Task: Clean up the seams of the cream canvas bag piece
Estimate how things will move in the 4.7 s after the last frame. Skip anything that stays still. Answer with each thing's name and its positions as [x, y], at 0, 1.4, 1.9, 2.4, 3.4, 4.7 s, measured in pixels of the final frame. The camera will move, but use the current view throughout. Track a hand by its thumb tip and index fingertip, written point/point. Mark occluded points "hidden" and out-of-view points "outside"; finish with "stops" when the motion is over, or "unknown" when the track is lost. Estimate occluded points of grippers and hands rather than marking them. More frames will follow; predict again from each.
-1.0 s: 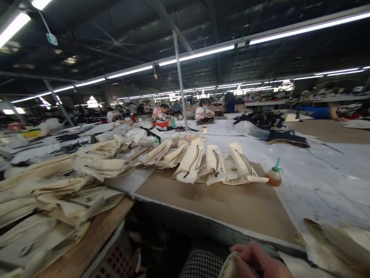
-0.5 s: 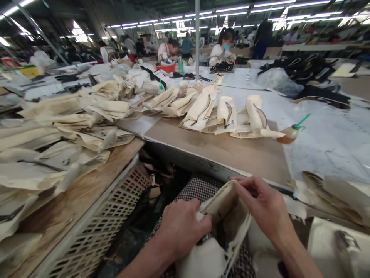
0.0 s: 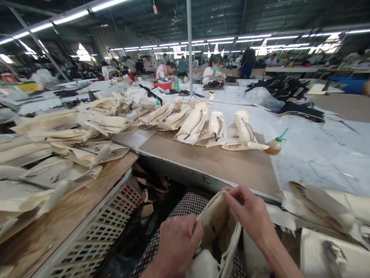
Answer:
cream canvas bag piece: [217, 241] [225, 241] [233, 242] [235, 243] [234, 252] [219, 242]
left hand: [196, 221]/[193, 238] [216, 209]/[217, 219] [227, 205]/[233, 211] [229, 205]/[232, 216] [214, 227]/[205, 242] [202, 226]/[193, 244]
right hand: [227, 194]/[231, 202] [234, 200]/[239, 210] [242, 209]/[242, 216] [239, 206]/[243, 213] [236, 205]/[253, 210] [249, 243]/[248, 216]

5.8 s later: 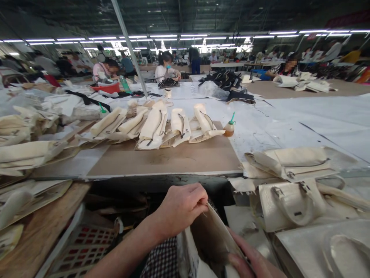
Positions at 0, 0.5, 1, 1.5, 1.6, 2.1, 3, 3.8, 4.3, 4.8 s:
cream canvas bag piece: [209, 251] [217, 255] [211, 246] [212, 249] [210, 248] [205, 241] [203, 237] [201, 242] [196, 243] [196, 245]
left hand: [201, 205]/[200, 207] [204, 199]/[203, 205] [202, 206]/[202, 212] [203, 207]/[203, 212] [204, 208]/[203, 213] [202, 204]/[203, 211] [195, 215]/[194, 202] [194, 217]/[193, 211] [192, 237]/[190, 214] [190, 236]/[189, 215]

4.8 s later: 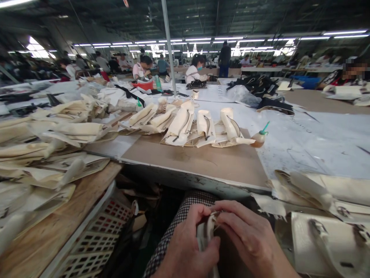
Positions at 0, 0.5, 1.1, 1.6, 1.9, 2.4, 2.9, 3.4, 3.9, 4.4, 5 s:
cream canvas bag piece: [219, 253] [220, 255] [224, 254] [223, 252] [223, 252] [224, 250] [225, 251] [226, 251] [226, 247] [224, 246] [221, 247]
left hand: [211, 241]/[212, 219] [213, 237]/[213, 219] [212, 241]/[216, 221] [216, 219]/[220, 225] [209, 221]/[214, 228] [210, 220]/[216, 223] [217, 221]/[220, 227] [214, 217]/[218, 225] [217, 212]/[217, 221] [214, 213]/[218, 221] [212, 217]/[216, 220]
right hand: [224, 222]/[218, 226] [222, 225]/[219, 234] [224, 219]/[227, 226] [225, 218]/[228, 226] [222, 219]/[224, 225] [229, 225]/[230, 229] [230, 224]/[230, 229] [227, 219]/[227, 226] [229, 218]/[235, 219] [230, 218]/[224, 213] [227, 217]/[224, 214]

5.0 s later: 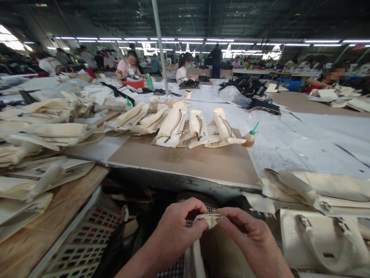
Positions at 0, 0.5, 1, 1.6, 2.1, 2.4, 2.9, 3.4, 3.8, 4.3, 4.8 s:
cream canvas bag piece: [213, 253] [218, 253] [217, 251] [217, 255] [218, 254] [215, 255] [218, 253] [220, 247] [218, 248] [211, 254] [207, 257]
left hand: [203, 222]/[208, 225] [207, 215]/[213, 223] [204, 217]/[208, 223] [203, 218]/[211, 226] [206, 223]/[215, 232] [204, 222]/[211, 230] [206, 222]/[211, 231] [206, 214]/[207, 224] [204, 218]/[205, 229] [205, 220]/[193, 219] [204, 224]/[201, 225]
right hand: [219, 221]/[216, 218] [225, 225]/[219, 218] [225, 221]/[217, 221] [224, 225]/[217, 229] [221, 226]/[214, 226] [220, 224]/[218, 235] [218, 222]/[215, 225] [221, 219]/[221, 211] [219, 223]/[219, 220] [219, 229]/[224, 232] [212, 221]/[211, 222]

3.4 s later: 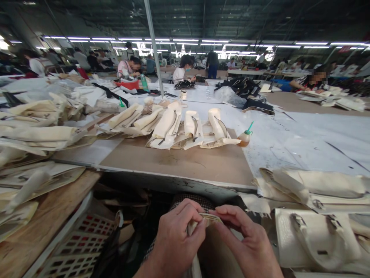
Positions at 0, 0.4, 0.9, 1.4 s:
cream canvas bag piece: [214, 253] [212, 255] [205, 261] [201, 265]
left hand: [199, 219]/[201, 230] [198, 223]/[199, 235] [199, 225]/[186, 225] [197, 229]/[195, 231]
right hand: [215, 223]/[216, 215] [213, 228]/[214, 225] [213, 234]/[219, 237] [206, 227]/[205, 227]

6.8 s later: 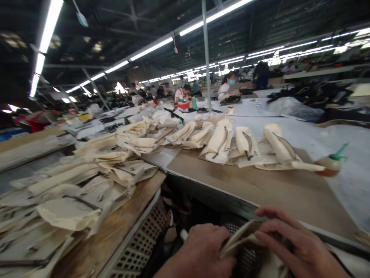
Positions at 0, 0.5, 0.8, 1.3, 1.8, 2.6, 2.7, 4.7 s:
cream canvas bag piece: [254, 256] [252, 276] [249, 274] [245, 276] [242, 268] [248, 257] [249, 257] [264, 236]
left hand: [233, 262]/[231, 256] [232, 250]/[237, 255] [235, 266]/[234, 252] [226, 251]/[230, 251] [226, 250]/[227, 258] [225, 232]/[229, 241] [226, 234]/[229, 242] [251, 235]/[257, 213]
right hand: [259, 240]/[260, 242] [269, 246]/[266, 254] [256, 228]/[257, 237] [254, 225]/[259, 236] [254, 228]/[255, 236] [256, 228]/[256, 234] [256, 227]/[257, 234] [287, 255]/[275, 234]

